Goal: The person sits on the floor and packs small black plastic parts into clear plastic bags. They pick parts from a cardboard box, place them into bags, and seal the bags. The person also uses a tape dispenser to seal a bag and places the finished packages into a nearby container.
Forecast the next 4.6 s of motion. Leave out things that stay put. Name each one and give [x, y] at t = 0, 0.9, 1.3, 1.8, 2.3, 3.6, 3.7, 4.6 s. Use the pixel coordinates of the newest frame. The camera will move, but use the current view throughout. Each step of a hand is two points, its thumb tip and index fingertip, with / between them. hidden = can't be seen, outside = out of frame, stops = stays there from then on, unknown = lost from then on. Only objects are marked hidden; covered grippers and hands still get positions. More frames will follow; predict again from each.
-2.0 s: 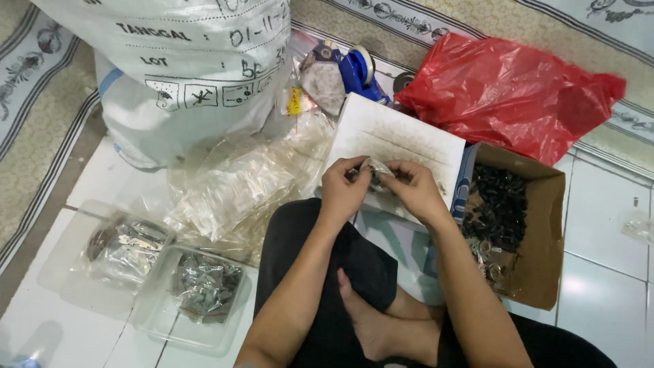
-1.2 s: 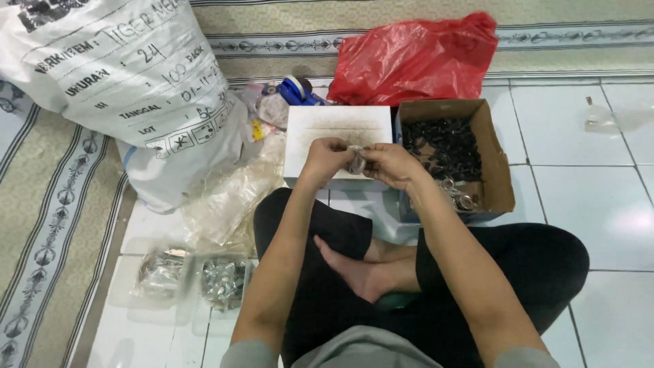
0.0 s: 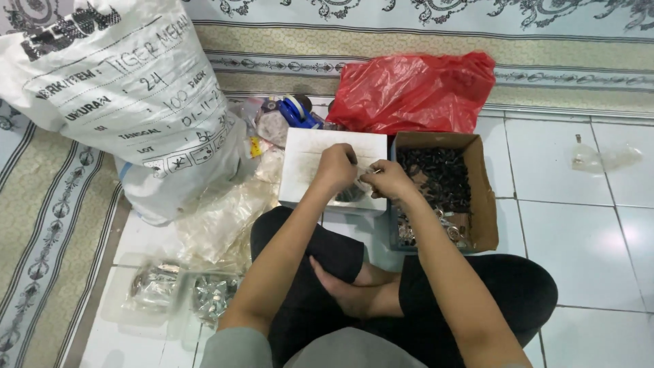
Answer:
clear plastic bag of black parts: [354, 187] [340, 167] [337, 176] [342, 186] [347, 153] [340, 160] [344, 151] [336, 176]
left hand: [351, 167]/[355, 160] [329, 182]/[333, 175] [329, 200]/[330, 198] [335, 168]/[339, 161] [332, 136]/[337, 131] [332, 137]/[335, 130] [329, 137]/[334, 130] [326, 224]/[333, 219]
right hand: [362, 177]/[369, 171] [353, 186]/[354, 181] [352, 200]/[351, 195] [359, 169]/[356, 161] [359, 145]/[356, 135] [361, 143]/[354, 132] [360, 134]/[351, 124] [346, 230]/[342, 212]

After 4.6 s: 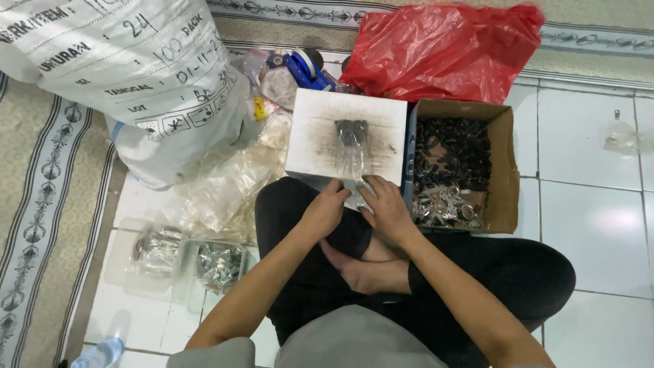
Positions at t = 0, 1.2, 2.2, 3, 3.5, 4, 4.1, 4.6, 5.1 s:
clear plastic bag of black parts: [353, 148] [357, 147] [360, 149] [351, 144] [349, 145] [348, 144] [347, 143] [344, 139] [341, 133]
left hand: [340, 200]/[347, 195] [357, 136]/[354, 127] [361, 149]/[359, 118] [342, 157]/[346, 156] [340, 146]/[341, 150] [340, 146]/[339, 155] [340, 145]/[339, 153] [363, 166]/[357, 141] [369, 161]/[355, 138]
right hand: [360, 206]/[357, 188] [365, 192]/[358, 193] [371, 188]/[364, 188] [369, 155]/[365, 158] [367, 141]/[367, 145] [365, 139]/[366, 145] [363, 139]/[366, 144] [360, 136]/[363, 141] [353, 102]/[359, 102]

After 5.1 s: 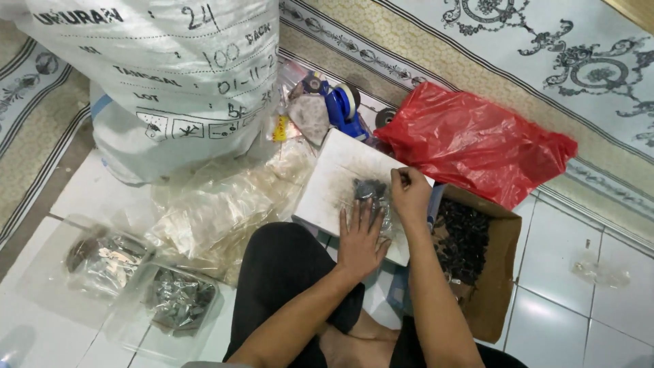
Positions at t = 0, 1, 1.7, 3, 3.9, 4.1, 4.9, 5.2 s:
right hand: [393, 171]/[397, 172] [343, 123]/[364, 112] [354, 120]/[354, 125] [364, 138]/[367, 130] [389, 205]/[391, 198] [391, 205]/[392, 201] [385, 202]/[387, 197] [382, 203]/[385, 197]

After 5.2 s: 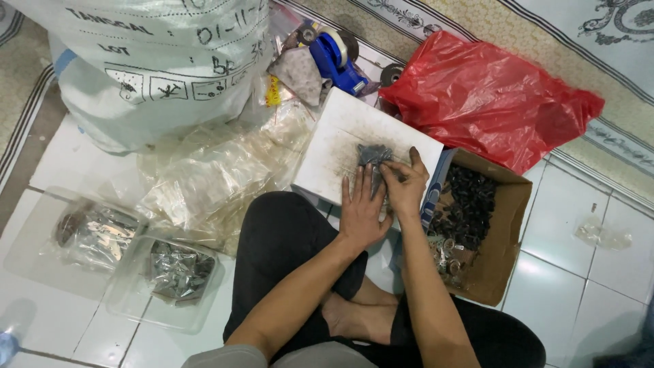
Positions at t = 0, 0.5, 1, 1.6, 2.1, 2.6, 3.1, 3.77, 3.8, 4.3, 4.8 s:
clear plastic bag of black parts: [374, 164] [374, 163] [376, 172] [383, 176] [364, 262] [258, 273] [184, 281] [149, 277] [149, 274] [151, 267] [151, 267]
left hand: [392, 213]/[386, 181] [393, 213]/[386, 181] [383, 216]/[390, 184] [382, 176]/[385, 157] [355, 259]/[355, 249] [234, 271]/[247, 259] [154, 295]/[163, 282] [179, 300]/[158, 274] [179, 298]/[158, 273] [224, 302]/[208, 275] [321, 274]/[304, 240]
right hand: [383, 168]/[386, 161] [382, 163]/[391, 163] [419, 217]/[420, 216] [400, 246]/[394, 241] [381, 260]/[378, 264] [272, 264]/[272, 256] [191, 264]/[188, 256] [175, 281]/[150, 263] [174, 281]/[149, 263] [237, 264]/[224, 248] [502, 252]/[511, 241]

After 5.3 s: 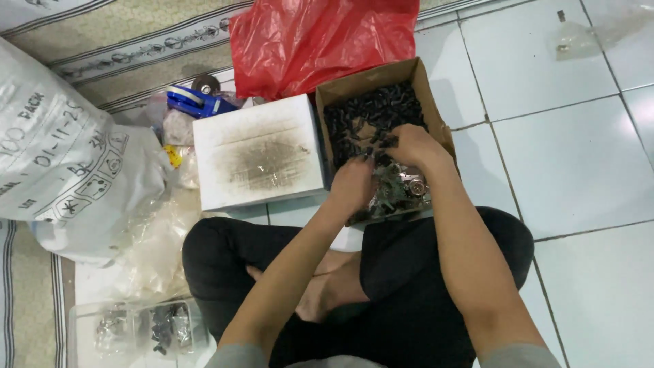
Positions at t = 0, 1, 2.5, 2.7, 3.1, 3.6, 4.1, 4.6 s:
left hand: [373, 183]/[370, 167] [374, 131]/[370, 130] [369, 130]/[370, 129] [382, 131]/[378, 130] [391, 136]/[386, 134] [378, 138]/[382, 141] [349, 172]/[348, 163] [264, 244]/[268, 233]
right hand: [385, 151]/[388, 140] [373, 137]/[376, 130] [388, 138]/[389, 134] [388, 128]/[389, 127] [384, 127]/[390, 133] [389, 138]/[396, 143] [397, 151]/[396, 151] [307, 221]/[308, 212]

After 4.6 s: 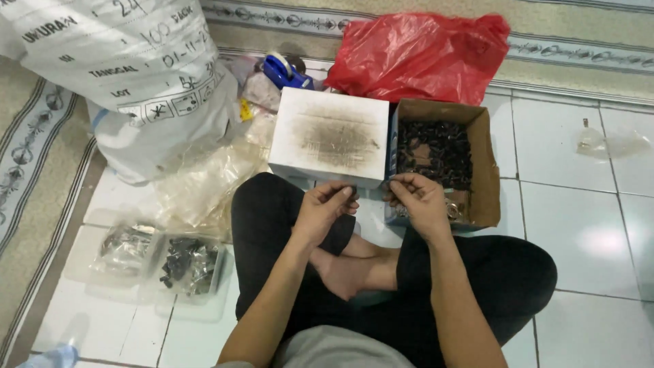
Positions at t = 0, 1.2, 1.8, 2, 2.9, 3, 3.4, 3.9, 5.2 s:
small black plastic part: [388, 184] [370, 202] [376, 196] [375, 175] [372, 113] stops
left hand: [349, 191]/[352, 185] [366, 205]/[369, 198] [373, 199]/[377, 189] [373, 179]/[376, 172] [366, 132]/[368, 113] [366, 132]/[368, 113] [366, 129]/[367, 110] [414, 183]/[418, 177] [437, 162]/[434, 160]
right hand: [392, 185]/[392, 179] [373, 204]/[368, 206] [377, 195]/[376, 193] [375, 178]/[377, 172] [374, 117]/[372, 110] [374, 117]/[372, 110] [375, 118]/[376, 106] [452, 183]/[462, 182] [432, 166]/[435, 170]

